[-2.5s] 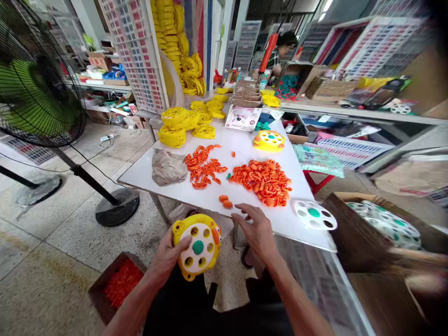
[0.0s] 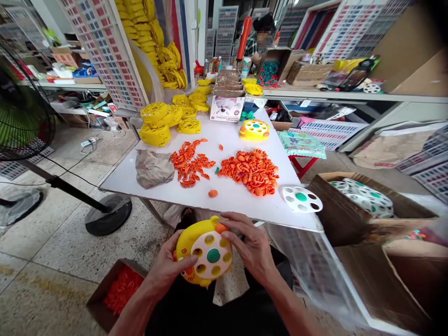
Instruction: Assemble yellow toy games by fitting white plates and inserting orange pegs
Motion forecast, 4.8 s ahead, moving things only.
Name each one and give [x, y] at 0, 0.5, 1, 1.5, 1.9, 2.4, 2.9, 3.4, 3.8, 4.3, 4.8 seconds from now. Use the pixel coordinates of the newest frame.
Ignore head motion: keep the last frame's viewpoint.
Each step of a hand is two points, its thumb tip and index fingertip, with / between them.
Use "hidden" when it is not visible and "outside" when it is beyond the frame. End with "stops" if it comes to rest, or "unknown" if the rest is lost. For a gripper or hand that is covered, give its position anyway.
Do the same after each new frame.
yellow duck toy with white plate: [206, 252] [208, 257] [206, 261] [206, 253] [210, 236] [202, 219] [211, 230] [209, 239] [212, 245] [215, 256] [213, 249]
orange oval peg: [221, 228] [225, 234] [223, 235] [227, 227] [237, 231] [224, 238] [215, 257] [203, 269] [200, 275] [193, 282] [195, 274]
orange oval peg: hidden hidden hidden hidden hidden hidden hidden [258, 191] [261, 191] [254, 201] [254, 202]
left hand: [200, 257]/[196, 236] [203, 272]/[201, 250] [201, 272]/[199, 250] [194, 254]/[194, 225] [202, 248]/[199, 219] [203, 234]/[200, 221] [204, 234]/[207, 226] [204, 235]/[206, 226] [205, 232]/[208, 231] [210, 234]/[210, 233] [207, 231]/[208, 229]
right hand: [223, 232]/[219, 223] [223, 239]/[218, 223] [223, 239]/[215, 227] [230, 231]/[223, 226] [241, 232]/[235, 225] [232, 237]/[227, 232] [258, 192]/[261, 188] [261, 194]/[262, 188] [262, 196]/[261, 189] [257, 205]/[255, 198] [257, 205]/[255, 198]

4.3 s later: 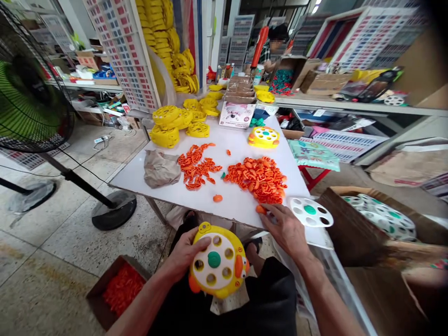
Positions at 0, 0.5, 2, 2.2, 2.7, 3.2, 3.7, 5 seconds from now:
orange oval peg: [194, 285] [196, 277] [189, 277] [186, 279] [191, 281] [192, 282] [191, 282] [196, 287]
orange oval peg: hidden hidden hidden hidden [242, 194] [242, 201] [235, 202] [219, 199]
right hand: [263, 213]/[261, 206] [263, 214]/[261, 206] [245, 187]/[243, 190] [241, 189]/[241, 189] [247, 197]/[245, 188] [245, 198]/[238, 194] [236, 202]/[231, 199] [249, 211]/[245, 207]

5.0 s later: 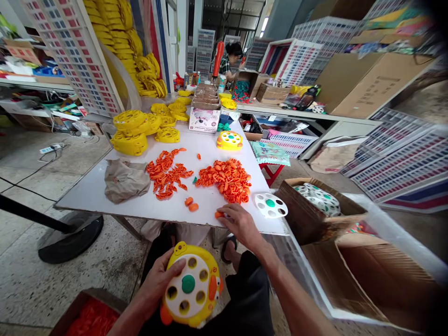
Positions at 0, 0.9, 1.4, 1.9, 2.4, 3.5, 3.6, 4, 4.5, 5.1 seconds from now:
orange oval peg: [219, 215] [183, 210] stops
orange oval peg: hidden hidden hidden hidden [208, 194] [196, 225] [197, 217] [191, 212] stops
orange oval peg: hidden hidden hidden hidden hidden hidden hidden hidden [211, 195] [204, 208]
right hand: [218, 216]/[214, 212] [213, 180]/[209, 173] [220, 177]/[216, 169] [209, 186]/[206, 184] [211, 192]/[209, 187] [197, 230]/[193, 223] [198, 220]/[194, 215] [203, 206]/[201, 201] [212, 197]/[210, 198] [207, 206]/[204, 202]

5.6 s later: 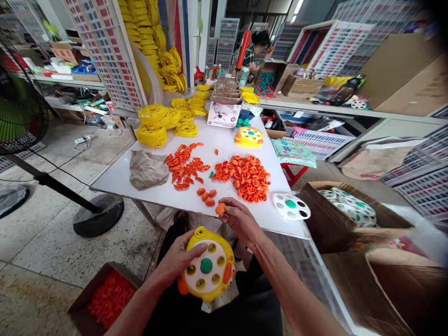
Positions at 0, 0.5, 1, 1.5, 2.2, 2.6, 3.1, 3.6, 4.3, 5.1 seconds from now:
yellow duck toy with white plate: [208, 267] [208, 267] [209, 271] [208, 269] [205, 267] [203, 265] [204, 268] [207, 269] [206, 270] [203, 282]
orange oval peg: [183, 287] [182, 287] [183, 289] [182, 289] [180, 286] [178, 286] [179, 288] [181, 288] [181, 289] [175, 296]
orange oval peg: [221, 209] [217, 220] [211, 231] [220, 207] [211, 198] stops
orange oval peg: hidden hidden hidden hidden hidden hidden [222, 185] [222, 203] [205, 240] [205, 250]
left hand: [210, 245]/[207, 242] [209, 245]/[209, 241] [211, 249]/[211, 242] [210, 247]/[209, 244] [206, 245]/[206, 239] [203, 246]/[205, 240] [205, 246]/[205, 241] [208, 245]/[206, 240] [209, 250]/[210, 239] [213, 265]/[214, 252]
right hand: [224, 207]/[221, 203] [219, 219]/[215, 214] [213, 227]/[204, 228] [219, 211]/[214, 207] [221, 190]/[217, 186] [213, 179]/[211, 178] [224, 182]/[220, 183] [225, 200]/[218, 197] [210, 241]/[201, 237] [205, 254]/[201, 248]

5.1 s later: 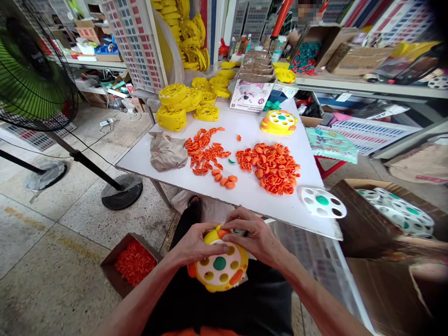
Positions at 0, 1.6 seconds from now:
yellow duck toy with white plate: [220, 262] [219, 215]
orange oval peg: [192, 270] [217, 245]
orange oval peg: [223, 233] [193, 198]
left hand: [231, 249]/[231, 237] [197, 203]/[200, 195]
right hand: [223, 237]/[218, 231] [237, 234]/[236, 214]

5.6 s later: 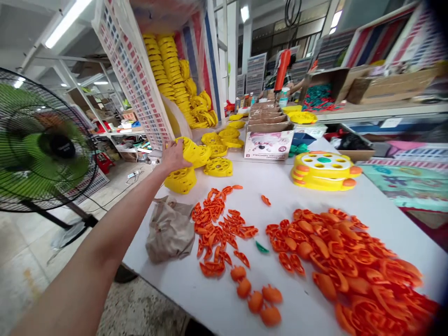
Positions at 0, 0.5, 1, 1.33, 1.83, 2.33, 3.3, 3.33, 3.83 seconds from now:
yellow duck toy shell: [189, 149] [158, 237] [162, 302] outside hidden hidden outside outside outside
yellow duck toy shell: [194, 159] [158, 248] [156, 239] stops
left hand: [191, 167]/[182, 143] [157, 269]/[159, 234] outside/[161, 324] unknown

